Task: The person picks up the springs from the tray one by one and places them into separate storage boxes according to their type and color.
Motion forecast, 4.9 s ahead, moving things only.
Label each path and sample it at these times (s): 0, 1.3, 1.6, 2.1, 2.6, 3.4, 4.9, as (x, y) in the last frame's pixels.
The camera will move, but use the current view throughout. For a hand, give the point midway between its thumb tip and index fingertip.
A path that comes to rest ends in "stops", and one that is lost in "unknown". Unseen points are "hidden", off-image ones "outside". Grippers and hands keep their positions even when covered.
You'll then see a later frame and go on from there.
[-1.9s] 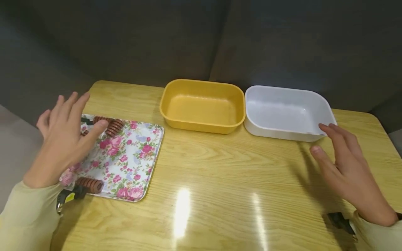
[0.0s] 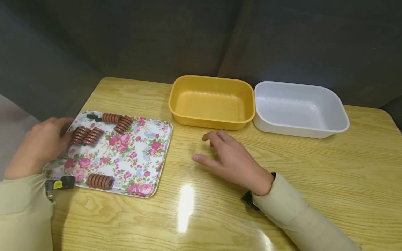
left hand: (81, 125) (73, 137) (73, 137) (73, 138) (78, 139) stops
right hand: (205, 149) (171, 160) (172, 160) stops

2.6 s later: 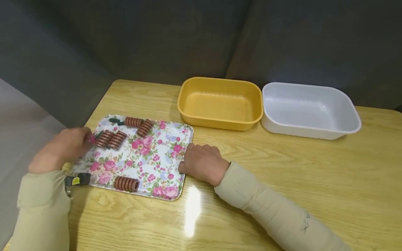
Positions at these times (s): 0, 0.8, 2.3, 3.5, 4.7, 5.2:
floral tray: (137, 156) (137, 157) (139, 158) (140, 158) (143, 158) (145, 159)

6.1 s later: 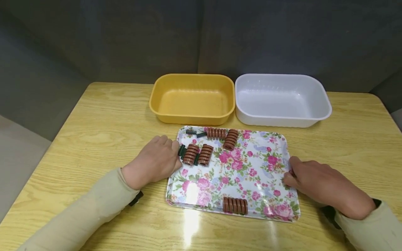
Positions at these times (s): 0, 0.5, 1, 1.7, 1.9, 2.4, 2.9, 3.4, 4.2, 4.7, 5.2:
left hand: (179, 156) (179, 156) (179, 156) (179, 156) (179, 156) (180, 156) (180, 156) (181, 157) (192, 145) (190, 148) (189, 152)
right hand: (292, 175) (292, 175) (292, 174) (291, 171) (289, 167) (284, 154) stops

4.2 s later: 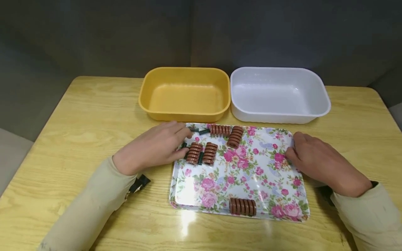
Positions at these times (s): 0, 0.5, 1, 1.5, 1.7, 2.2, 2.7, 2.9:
small dark green spring: (183, 146) (183, 146) (183, 148) (183, 147) (184, 146) (182, 140) (190, 120) (189, 113)
left hand: (195, 144) (193, 147) (192, 151) (191, 149) (192, 148) (191, 142) (196, 123) (196, 116)

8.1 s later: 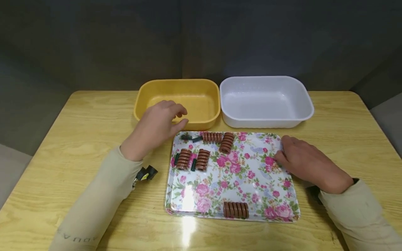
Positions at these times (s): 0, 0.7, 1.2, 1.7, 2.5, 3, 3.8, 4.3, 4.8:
small dark green spring: (177, 159) (177, 159) (177, 159) (182, 157) (182, 157) (180, 153) (178, 137) (177, 130) (176, 117)

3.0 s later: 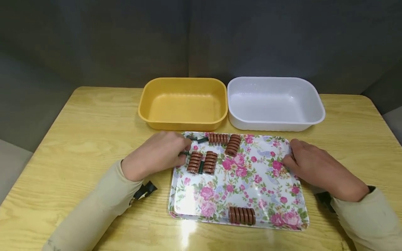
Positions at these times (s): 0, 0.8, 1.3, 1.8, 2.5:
small dark green spring: (184, 153) (182, 137) (182, 130) (182, 117) hidden
left hand: (188, 154) (193, 138) (191, 130) (192, 118) unknown

